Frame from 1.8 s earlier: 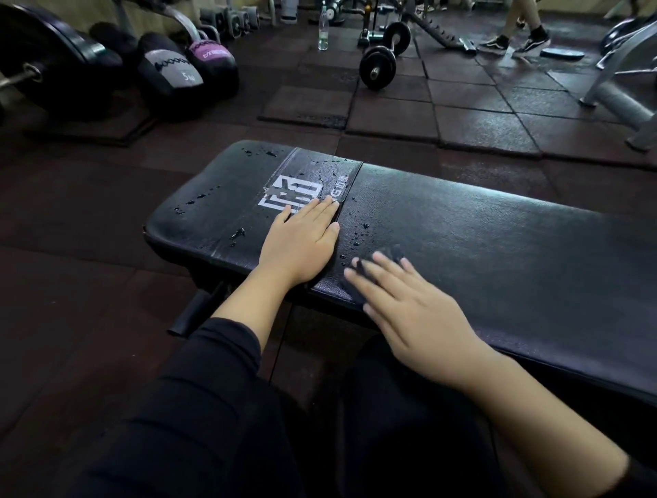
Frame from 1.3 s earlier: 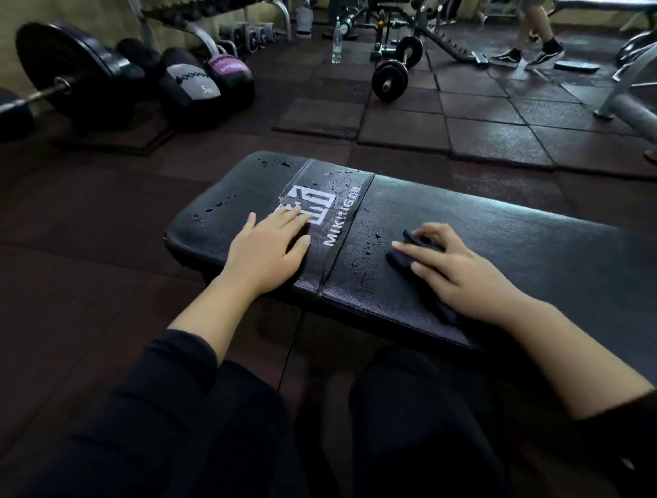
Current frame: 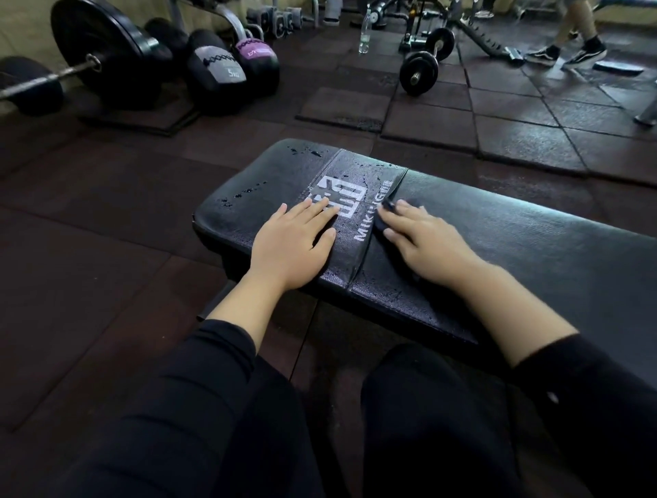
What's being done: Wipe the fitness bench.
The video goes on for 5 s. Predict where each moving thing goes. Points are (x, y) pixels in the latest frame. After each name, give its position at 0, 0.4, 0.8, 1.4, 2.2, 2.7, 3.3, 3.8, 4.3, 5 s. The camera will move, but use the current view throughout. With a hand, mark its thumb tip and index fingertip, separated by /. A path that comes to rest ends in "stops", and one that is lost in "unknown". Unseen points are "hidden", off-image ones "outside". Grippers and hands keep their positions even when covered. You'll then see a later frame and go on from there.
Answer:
dark gray cleaning cloth: (392, 224) (438, 272) (375, 273) (430, 207) (357, 176) (353, 159) (332, 157) (347, 168) (368, 170) (358, 194)
left hand: (331, 228)/(336, 203) (331, 227)/(336, 202) (330, 225)/(336, 202) (333, 219)/(336, 194) (334, 196)/(327, 171) (330, 190)/(323, 165) (330, 190)/(322, 164) (330, 190)/(323, 165) (329, 189)/(324, 165) (291, 210)/(295, 186)
right hand: (388, 228)/(376, 203) (446, 290)/(419, 272) (380, 301)/(356, 278) (430, 209)/(418, 189) (355, 183)/(344, 165) (352, 150)/(344, 143) (336, 157)/(324, 145) (350, 172)/(340, 156) (370, 172)/(360, 156) (356, 208)/(341, 189)

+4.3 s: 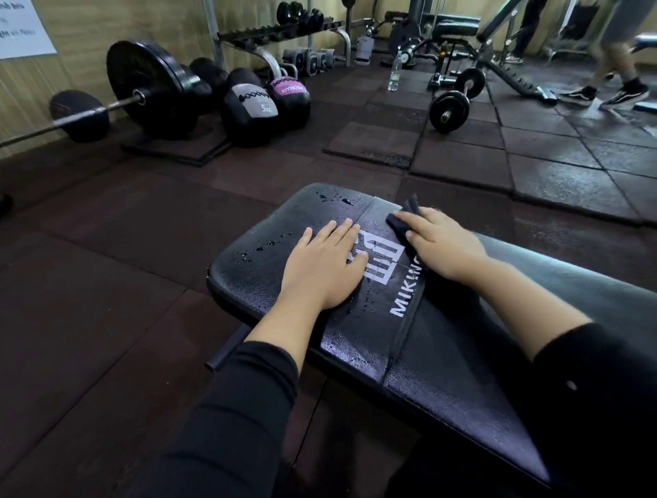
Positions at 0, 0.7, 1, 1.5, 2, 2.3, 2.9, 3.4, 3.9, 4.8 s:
dark gray cleaning cloth: (406, 225) (396, 259) (382, 262) (373, 335) (351, 364) (352, 307) (359, 253) (351, 235) (305, 332) (343, 235)
left hand: (361, 247)/(355, 218) (317, 272)/(323, 242) (301, 267)/(316, 243) (296, 267)/(312, 242) (296, 266)/(313, 242) (296, 266)/(314, 241) (297, 266)/(311, 242) (265, 256)/(269, 231) (257, 254)/(269, 230) (272, 249)/(276, 222)
right hand: (408, 228)/(396, 209) (393, 276)/(376, 250) (387, 269)/(370, 247) (386, 356)/(351, 333) (366, 384)/(330, 363) (356, 320)/(328, 297) (364, 259)/(345, 243) (355, 237)/(344, 220) (320, 357)/(287, 334) (348, 240)/(333, 222)

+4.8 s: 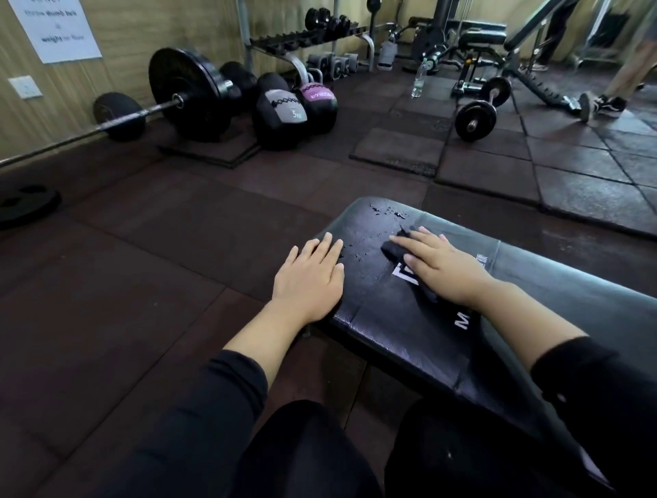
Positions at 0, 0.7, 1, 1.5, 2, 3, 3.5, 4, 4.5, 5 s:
dark gray cleaning cloth: (401, 249) (391, 224) (378, 219) (397, 208) (384, 204) (354, 228) (313, 230) (338, 217) (354, 219) (361, 246)
left hand: (336, 260)/(337, 234) (355, 235)/(347, 211) (355, 234)/(346, 210) (356, 235)/(346, 210) (353, 234)/(343, 211) (313, 255)/(301, 236) (301, 256)/(296, 241) (303, 255)/(296, 244) (307, 254)/(297, 244) (297, 254)/(306, 266)
right hand: (407, 254)/(390, 236) (391, 230)/(374, 214) (377, 226)/(358, 216) (393, 207)/(378, 198) (375, 195)/(362, 190) (352, 232)/(337, 220) (311, 233)/(302, 231) (332, 222)/(321, 213) (355, 227)/(338, 215) (362, 252)/(339, 239)

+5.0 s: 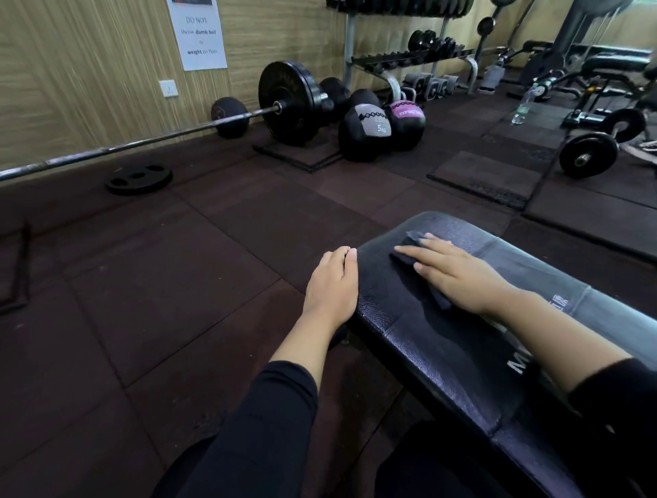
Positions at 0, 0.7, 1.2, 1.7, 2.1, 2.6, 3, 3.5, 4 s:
dark gray cleaning cloth: (417, 257) (391, 264) (381, 255) (400, 289) (349, 272) (383, 257) (384, 278) (373, 258) (377, 258)
left hand: (349, 251)/(355, 265) (414, 271)/(382, 245) (393, 255)/(387, 233) (421, 292)/(411, 268) (357, 264)/(344, 243) (390, 248)/(378, 232) (399, 281)/(378, 264) (353, 262)/(353, 245) (357, 262)/(353, 241)
right hand: (416, 262)/(395, 245) (424, 261)/(413, 246) (420, 261)/(409, 247) (421, 262)/(410, 247) (422, 261)/(411, 246) (464, 253)/(454, 236) (424, 274)/(407, 257) (369, 264)/(373, 239) (380, 259)/(376, 236)

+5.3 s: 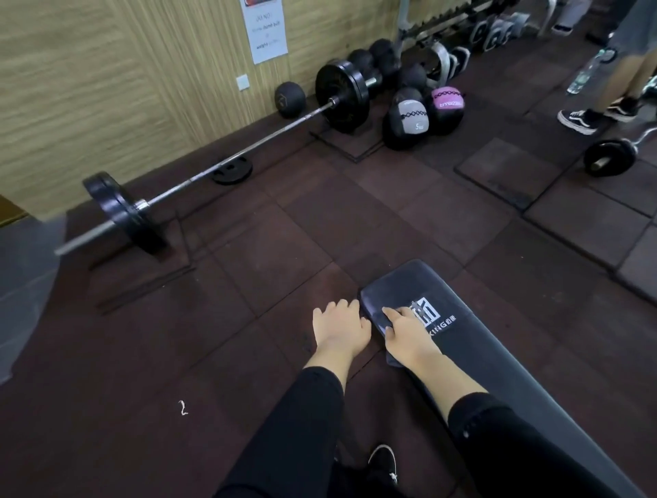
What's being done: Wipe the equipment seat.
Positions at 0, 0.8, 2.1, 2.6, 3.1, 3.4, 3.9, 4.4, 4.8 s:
dark gray cleaning cloth: (386, 329) (278, 286) (366, 138) (432, 133) (554, 145) (616, 162) outside outside outside
left hand: (360, 315)/(354, 307) (253, 276)/(250, 269) (355, 121)/(357, 123) (424, 114)/(426, 119) (552, 123)/(557, 129) (626, 138)/(632, 145) outside outside outside
right hand: (389, 327)/(386, 307) (278, 282)/(277, 266) (365, 137)/(374, 132) (429, 132)/(441, 131) (551, 143)/(565, 146) (615, 159)/(633, 163) outside outside outside

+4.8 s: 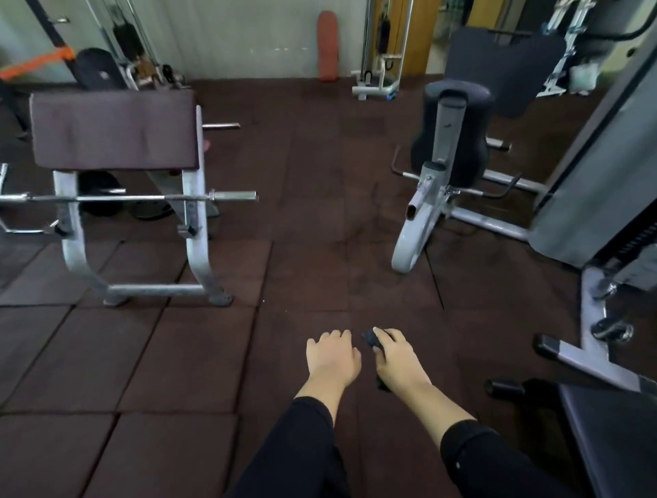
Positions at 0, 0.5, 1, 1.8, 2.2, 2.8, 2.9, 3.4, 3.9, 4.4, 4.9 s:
dark gray cleaning cloth: (375, 344) (353, 231) (351, 159) (371, 112) (408, 95) (445, 112) (447, 115) (464, 141) (467, 156) (473, 163) (472, 159)
left hand: (355, 345)/(347, 331) (336, 223)/(333, 221) (339, 151)/(338, 151) (362, 98)/(364, 101) (398, 85)/(400, 87) (444, 97)/(452, 99) (448, 100)/(457, 103) (462, 135)/(472, 139) (466, 152)/(475, 155) stops
right hand: (377, 347)/(375, 328) (353, 232)/(355, 224) (352, 158)/(354, 155) (370, 111)/(375, 111) (407, 96)/(412, 95) (441, 111)/(447, 114) (444, 114)/(450, 117) (461, 137)/(465, 146) (463, 153)/(471, 155) (474, 161)/(480, 166) (469, 156)/(476, 160)

